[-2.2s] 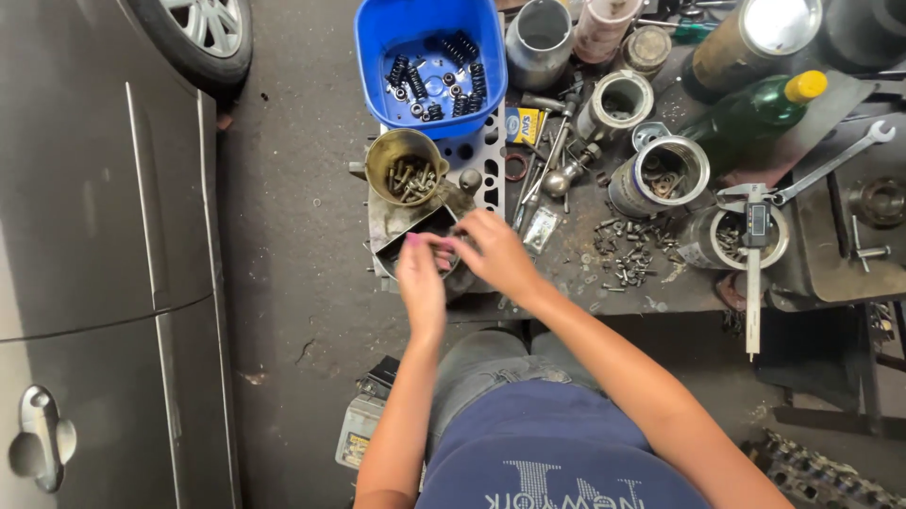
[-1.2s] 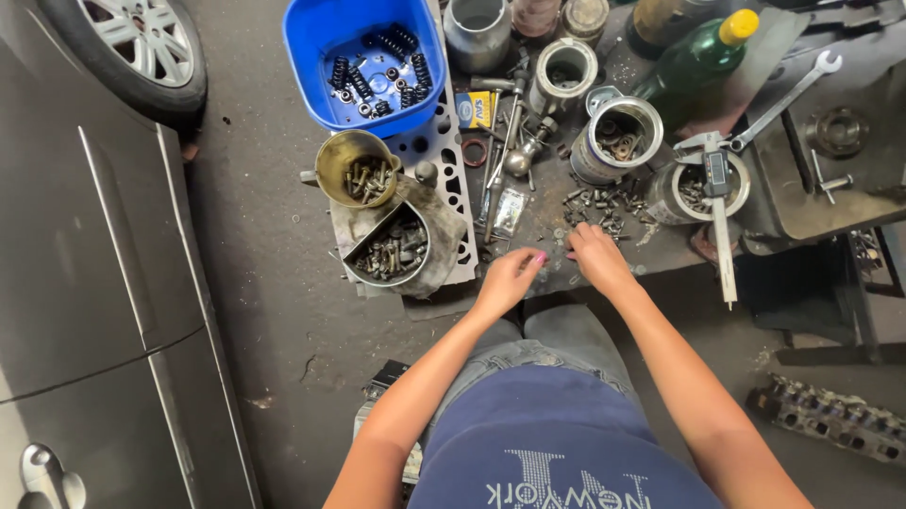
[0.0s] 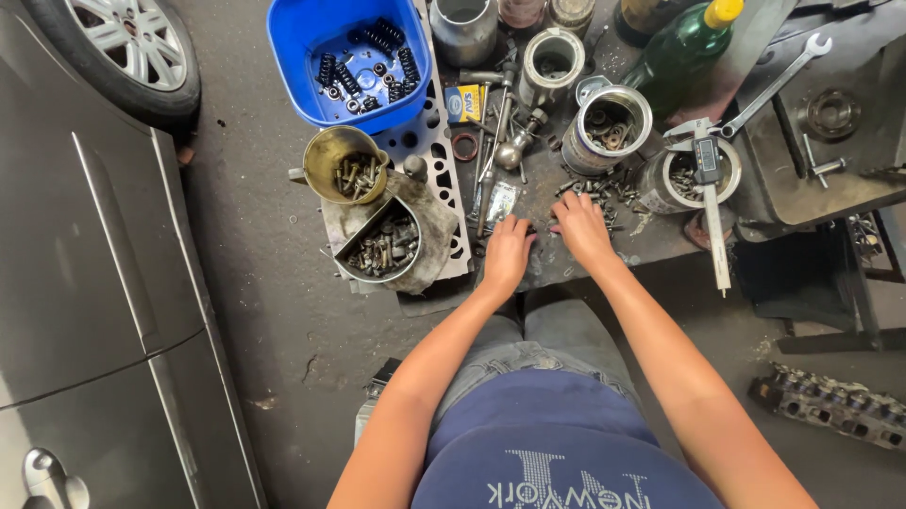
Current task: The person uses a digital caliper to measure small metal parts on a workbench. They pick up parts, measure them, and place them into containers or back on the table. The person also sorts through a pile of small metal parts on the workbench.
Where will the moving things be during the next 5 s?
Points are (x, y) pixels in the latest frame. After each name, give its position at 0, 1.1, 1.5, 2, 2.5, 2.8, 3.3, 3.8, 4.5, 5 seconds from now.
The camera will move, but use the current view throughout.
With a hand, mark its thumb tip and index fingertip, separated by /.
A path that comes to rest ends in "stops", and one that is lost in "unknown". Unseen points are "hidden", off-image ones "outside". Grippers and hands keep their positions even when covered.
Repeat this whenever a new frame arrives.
left hand: (534, 235)/(528, 229) (521, 263)/(519, 259) (533, 231)/(528, 223) (413, 277)/(403, 267) (417, 255)/(407, 249) (536, 262)/(531, 253) (544, 274)/(545, 268) (548, 271)/(552, 264) (538, 216)/(555, 224) (531, 227)/(551, 236)
right hand: (554, 230)/(557, 217) (514, 231)/(512, 223) (538, 257)/(543, 252) (409, 254)/(407, 246) (524, 239)/(525, 228) (573, 241)/(573, 233) (594, 222)/(598, 215) (575, 236)/(577, 228) (577, 217)/(581, 217) (576, 259)/(578, 250)

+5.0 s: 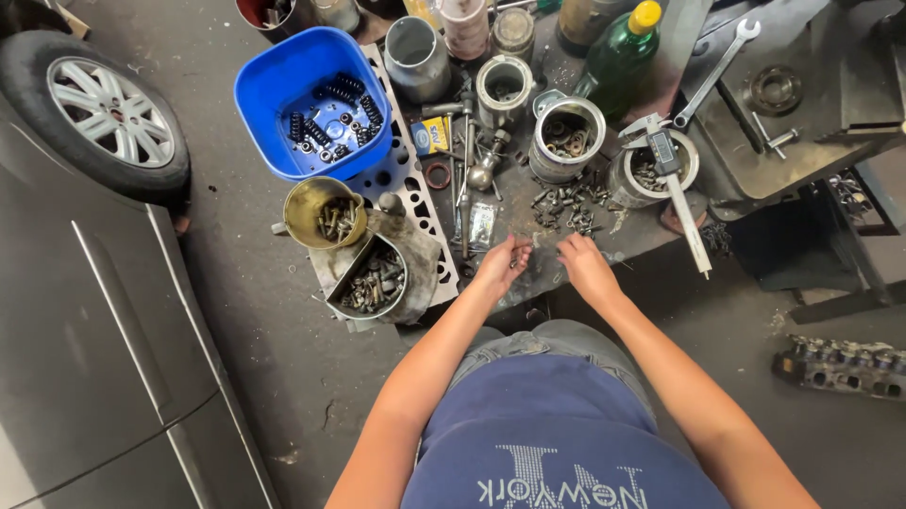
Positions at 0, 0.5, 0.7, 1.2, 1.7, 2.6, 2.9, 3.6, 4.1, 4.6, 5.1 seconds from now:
left hand: (510, 235)/(532, 241) (517, 239)/(532, 245) (517, 238)/(537, 245) (512, 232)/(540, 240) (517, 239)/(540, 248) (513, 238)/(536, 245) (506, 238)/(529, 243) (501, 236)/(522, 240) (501, 236)/(522, 241) (497, 237)/(514, 241) (492, 241)/(514, 245)
right hand: (557, 258)/(558, 249) (527, 263)/(527, 254) (561, 263)/(561, 252) (571, 260)/(576, 254) (561, 248)/(566, 241) (543, 236)/(551, 232) (540, 235)/(545, 226) (529, 224)/(538, 214) (538, 223)/(538, 216) (509, 256)/(512, 248) (525, 214)/(528, 218)

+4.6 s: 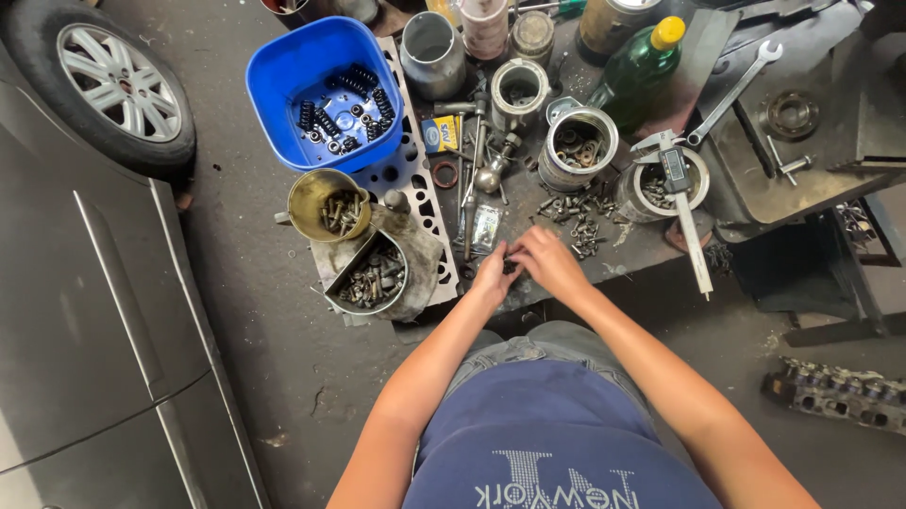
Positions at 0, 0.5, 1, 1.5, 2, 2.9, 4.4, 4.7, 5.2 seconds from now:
left hand: (502, 239)/(518, 244) (496, 242)/(518, 248) (504, 240)/(526, 247) (512, 242)/(535, 249) (510, 241)/(532, 249) (493, 239)/(504, 258) (562, 274)/(557, 268) (557, 276)/(557, 265) (555, 271)/(552, 259)
right hand: (512, 260)/(517, 252) (531, 218)/(535, 223) (563, 259)/(569, 253) (564, 255)/(573, 252) (591, 255)/(597, 252) (575, 249)/(581, 241) (635, 197)/(645, 194) (655, 188)/(688, 186) (648, 191)/(675, 191)

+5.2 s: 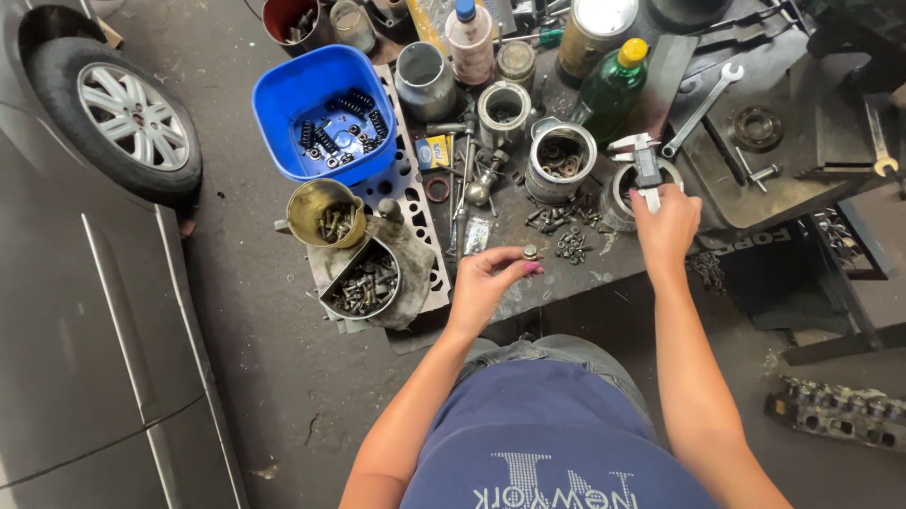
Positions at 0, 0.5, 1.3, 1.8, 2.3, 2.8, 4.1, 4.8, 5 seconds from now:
digital caliper: (647, 168) (598, 225) (600, 236) (596, 238) (600, 234) (601, 235) (583, 238) stops
large hex-head bolt: (529, 253) (549, 240) (558, 252) (558, 249) (556, 249) (551, 254) (532, 260) stops
left hand: (539, 265)/(536, 254) (550, 242)/(546, 236) (557, 263)/(552, 258) (551, 256)/(548, 253) (551, 256)/(546, 251) (542, 263)/(541, 241) (524, 266)/(525, 249) stops
right hand: (631, 199)/(655, 198) (607, 265)/(609, 257) (612, 275)/(629, 273) (615, 281)/(623, 264) (613, 275)/(630, 263) (608, 268)/(656, 274) (595, 270)/(649, 275) stops

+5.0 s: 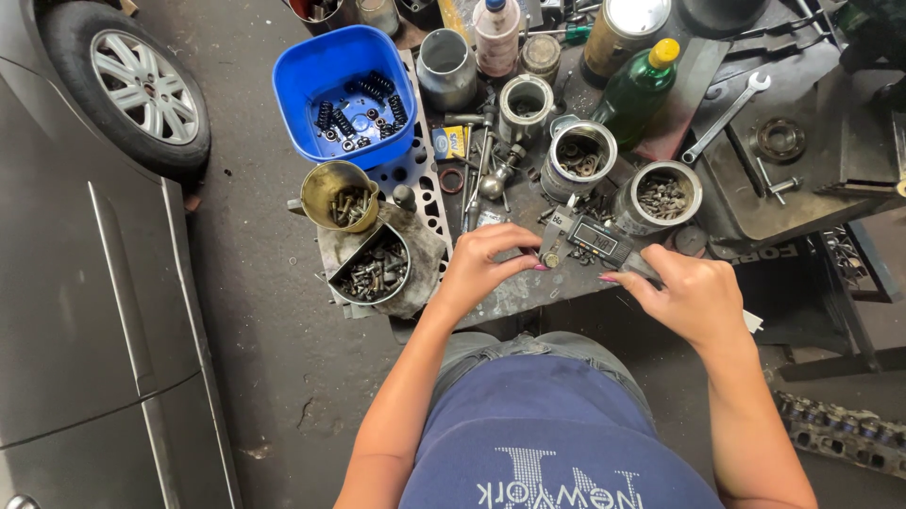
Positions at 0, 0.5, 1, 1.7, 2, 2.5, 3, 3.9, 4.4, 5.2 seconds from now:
digital caliper: (597, 239) (606, 220) (670, 197) (693, 194) stops
left hand: (541, 263)/(541, 245) (524, 260)/(527, 247) (354, 207)/(330, 195) (594, 275)/(607, 245) (601, 274)/(604, 250) (552, 270)/(551, 260) (543, 271)/(545, 262) (539, 232)/(551, 219) (492, 260)/(503, 262) (491, 240)/(515, 243)
right hand: (608, 273)/(664, 280) (621, 260)/(645, 252) (668, 242)/(695, 240) (674, 218)/(695, 232) (666, 220)/(690, 234) (692, 236)/(716, 224) (592, 251)/(597, 245) (561, 245)/(559, 240) (543, 227)/(547, 219) (545, 225)/(542, 217)

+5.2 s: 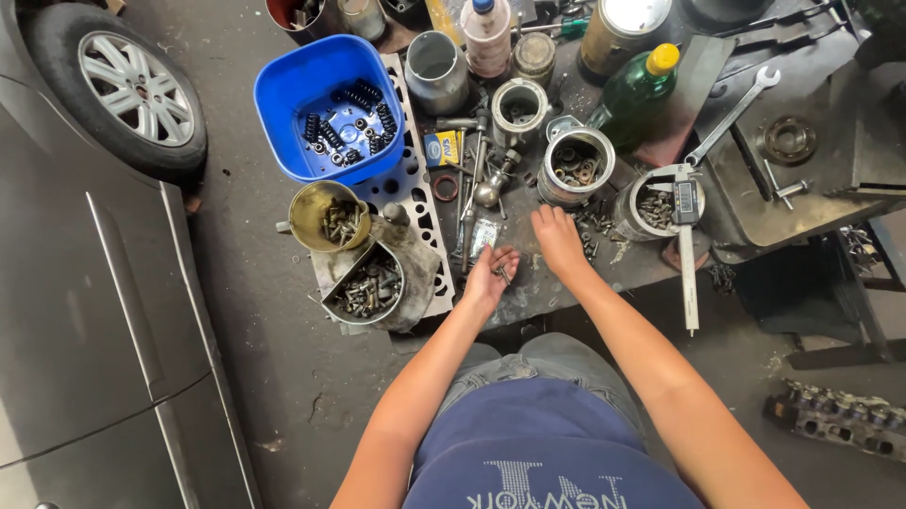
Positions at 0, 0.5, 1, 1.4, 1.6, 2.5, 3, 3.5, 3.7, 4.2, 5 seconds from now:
digital caliper: (685, 204) (685, 204) (685, 204) (685, 204) (685, 204) (685, 204) (686, 198) (678, 210) (625, 220) (604, 226) (602, 233)
left hand: (487, 243)/(512, 246) (492, 243)/(513, 245) (500, 242)/(525, 246) (502, 241)/(527, 244) (501, 242)/(522, 245) (390, 261)/(374, 266) (554, 241)/(540, 230) (568, 231)/(565, 226) (560, 238)/(559, 225) (552, 238)/(551, 230) (552, 243)/(550, 236)
right hand: (541, 227)/(538, 219) (521, 265)/(524, 254) (554, 239)/(553, 231) (547, 232)/(554, 231) (526, 249)/(526, 242) (691, 237)/(721, 230) (672, 243)/(694, 246) (670, 251)/(683, 247) (627, 269)/(642, 255) (608, 263)/(625, 254) (610, 269)/(631, 263)

